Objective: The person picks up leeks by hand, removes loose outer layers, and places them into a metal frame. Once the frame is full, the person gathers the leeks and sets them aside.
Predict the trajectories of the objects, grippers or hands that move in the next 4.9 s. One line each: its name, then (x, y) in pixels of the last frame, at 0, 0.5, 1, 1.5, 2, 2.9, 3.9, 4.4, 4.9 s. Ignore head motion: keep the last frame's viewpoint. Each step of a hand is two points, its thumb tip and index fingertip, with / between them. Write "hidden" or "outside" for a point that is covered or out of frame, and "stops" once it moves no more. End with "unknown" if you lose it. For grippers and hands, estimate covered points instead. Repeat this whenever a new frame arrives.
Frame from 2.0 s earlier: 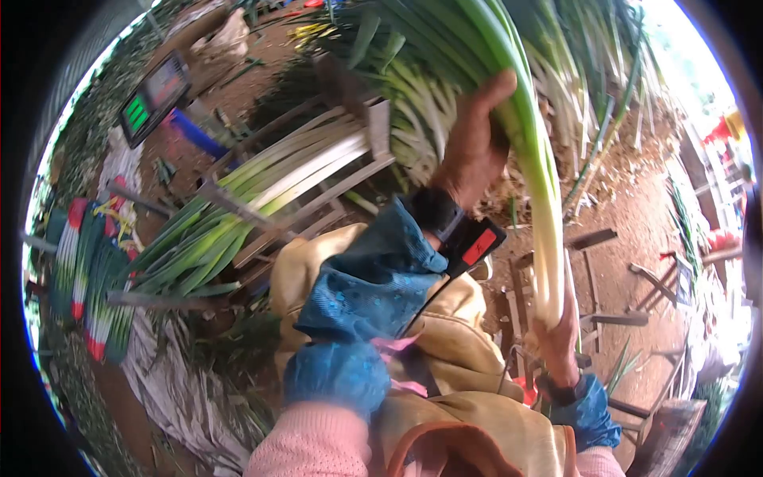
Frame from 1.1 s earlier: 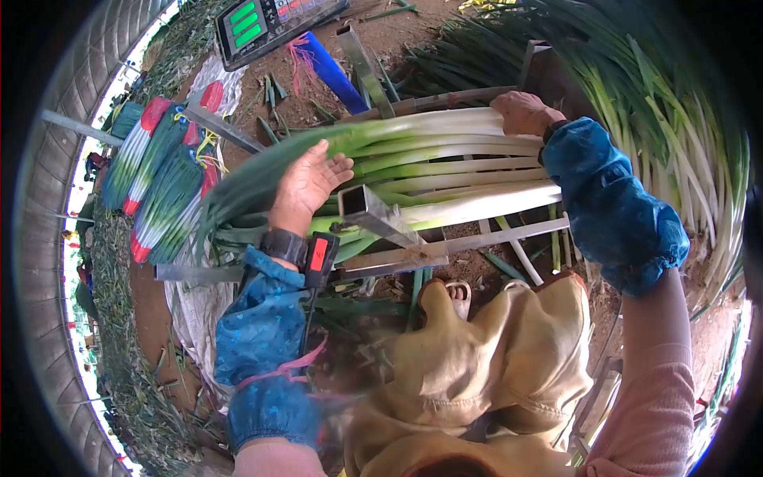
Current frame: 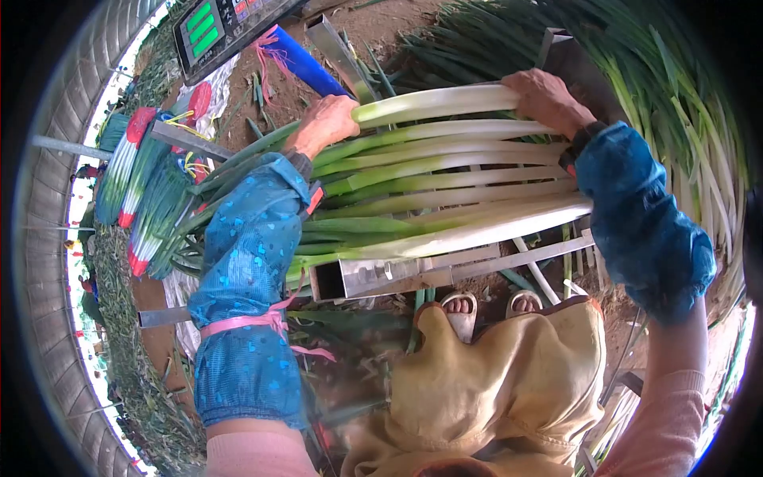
bunch of leeks: (367, 114) (379, 131) (361, 142) (333, 110) (374, 120) (375, 135) (382, 135) stops
left hand: (352, 128)/(355, 120) (364, 153)/(365, 135) (345, 175)/(347, 155) (328, 141)/(322, 121) (373, 134)/(357, 124) (367, 155)/(362, 135) (379, 171)/(368, 169) (350, 169)/(347, 151) (196, 319)/(192, 284)
right hand: (524, 105)/(508, 92) (528, 134)/(519, 120) (566, 140)/(550, 114) (526, 121)/(521, 100) (513, 107)/(501, 93) (480, 155)/(474, 149) (538, 111)/(538, 113) (601, 210)/(601, 183) (712, 248)/(732, 227)

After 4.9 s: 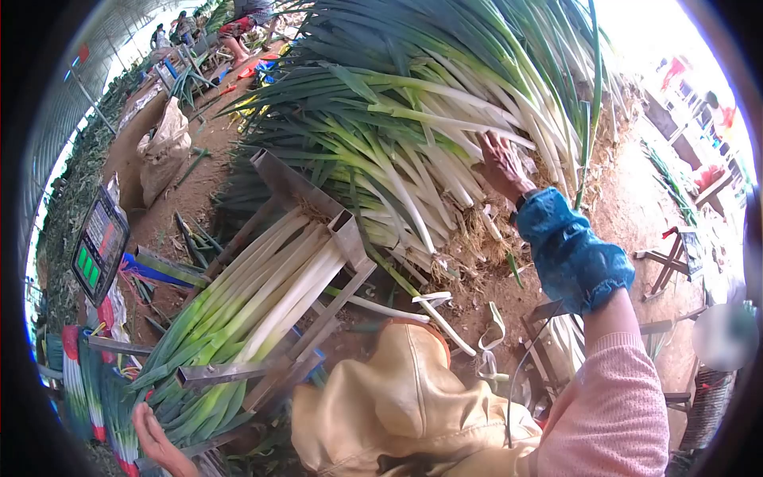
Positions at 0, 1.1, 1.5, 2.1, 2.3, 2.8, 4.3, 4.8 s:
pair of leeks: (405, 110) (374, 145) (390, 166) (423, 229) (344, 237) (91, 374) (158, 356) (147, 312)
left hand: (146, 418)/(140, 404) (285, 385)/(280, 370) (334, 335)/(332, 313) (422, 204)/(424, 196) (320, 210)/(313, 182) unknown
right hand: (475, 168)/(479, 132) (469, 141)/(463, 126) (446, 166)/(445, 152) (551, 321)/(546, 284) (559, 374)/(540, 347) (208, 327)/(173, 306) (338, 178)/(349, 172) (210, 257)/(197, 241)

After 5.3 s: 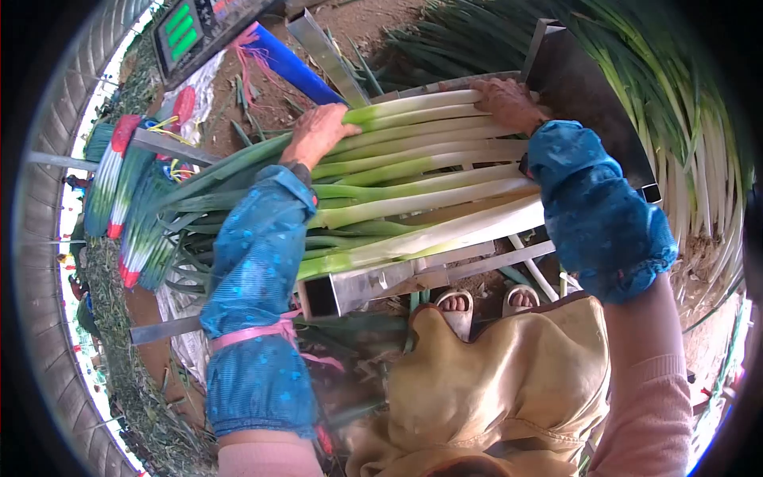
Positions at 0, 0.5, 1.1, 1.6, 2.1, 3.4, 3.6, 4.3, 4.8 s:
pair of leeks: (364, 116) (371, 119) (370, 123) (356, 129) stops
slender leek: hidden hidden hidden (363, 211) (324, 117) hidden hidden hidden hidden
thick leek: (346, 216) (346, 216) (346, 216) (346, 216) (346, 216) (381, 209) (383, 211) (376, 239) (364, 213)
left hand: (357, 131)/(341, 122) (369, 127)/(343, 128) (363, 141)/(349, 111) (348, 232)/(343, 208) (314, 128)/(303, 118) (374, 218)/(368, 200) (377, 221)/(372, 200) (367, 227)/(366, 214) (365, 187)/(358, 177)
right hand: (479, 109)/(473, 94) (480, 108)/(479, 96) (459, 172)/(450, 143) (494, 180)/(488, 163) (465, 100)/(460, 88) (474, 187)/(469, 172) (475, 195)/(474, 176) (472, 190)/(468, 168) (449, 165)/(453, 160)

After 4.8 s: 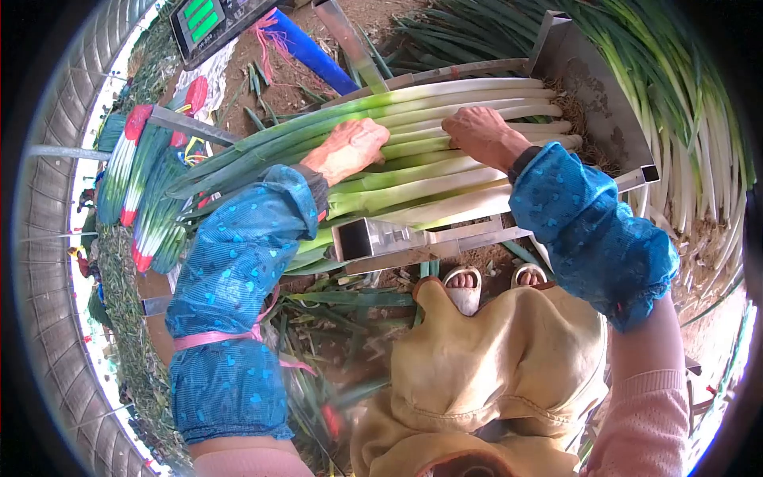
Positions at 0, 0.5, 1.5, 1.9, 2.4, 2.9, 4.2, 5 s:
left hand: (377, 157)/(370, 148) (373, 152)/(371, 149) (338, 161)/(335, 138) (238, 311)/(241, 296) (344, 373)/(337, 346) (380, 347)/(374, 328) (722, 351)/(711, 302) unknown
right hand: (456, 138)/(460, 133) (452, 146)/(451, 146) (678, 211)/(687, 187) (720, 303)/(721, 299) (736, 273)/(745, 277) unknown

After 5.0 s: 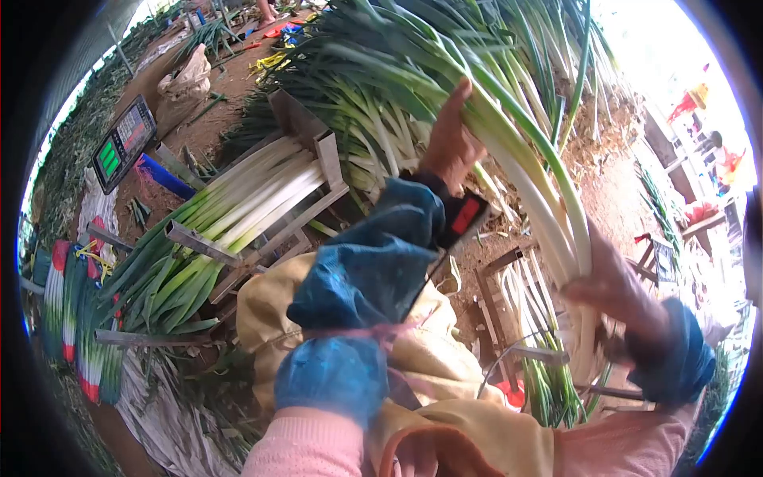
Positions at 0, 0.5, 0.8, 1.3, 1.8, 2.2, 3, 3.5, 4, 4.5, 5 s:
bunch of leeks: (507, 143) (435, 145) (435, 164) (427, 175) (419, 171) (406, 164) (192, 96) (86, 219) (179, 216) (189, 210) (193, 201)
left hand: (465, 82)/(482, 87) (421, 123)/(423, 129) (434, 155)/(432, 157) (427, 165)/(423, 163) (416, 162)/(417, 164) (382, 143)/(404, 142) (88, 107)/(115, 63) (45, 242)/(52, 221) (158, 227)/(162, 231) (199, 240)/(194, 215) (187, 204)/(186, 194)
right hand: (565, 289)/(560, 200) (491, 220)/(484, 189) (469, 231)/(465, 194) (483, 187)/(490, 182) (439, 200)/(440, 173) (449, 205)/(446, 177) (302, 142)/(295, 43) (123, 208)/(100, 184) (268, 166)/(249, 158) (270, 172)/(254, 159) (249, 159)/(242, 152)

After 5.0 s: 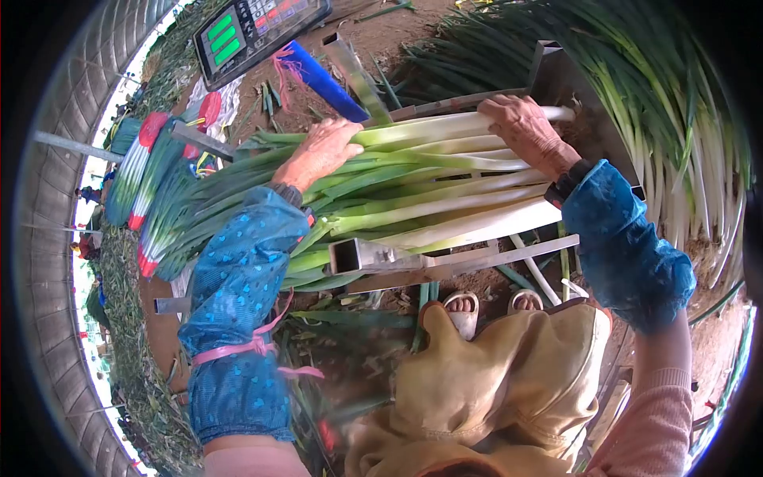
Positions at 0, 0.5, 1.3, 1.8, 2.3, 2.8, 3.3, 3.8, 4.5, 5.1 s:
bunch of leeks: (370, 149) (381, 145) (389, 159) (387, 157) stops
left hand: (356, 147)/(357, 128) (359, 140)/(350, 124) (371, 198)/(372, 182) (363, 210)/(372, 191) (342, 197)/(341, 172) unknown
right hand: (493, 128)/(484, 112) (488, 115)/(481, 101) (510, 169)/(507, 159) (470, 133)/(468, 132) (515, 142)/(512, 127) unknown

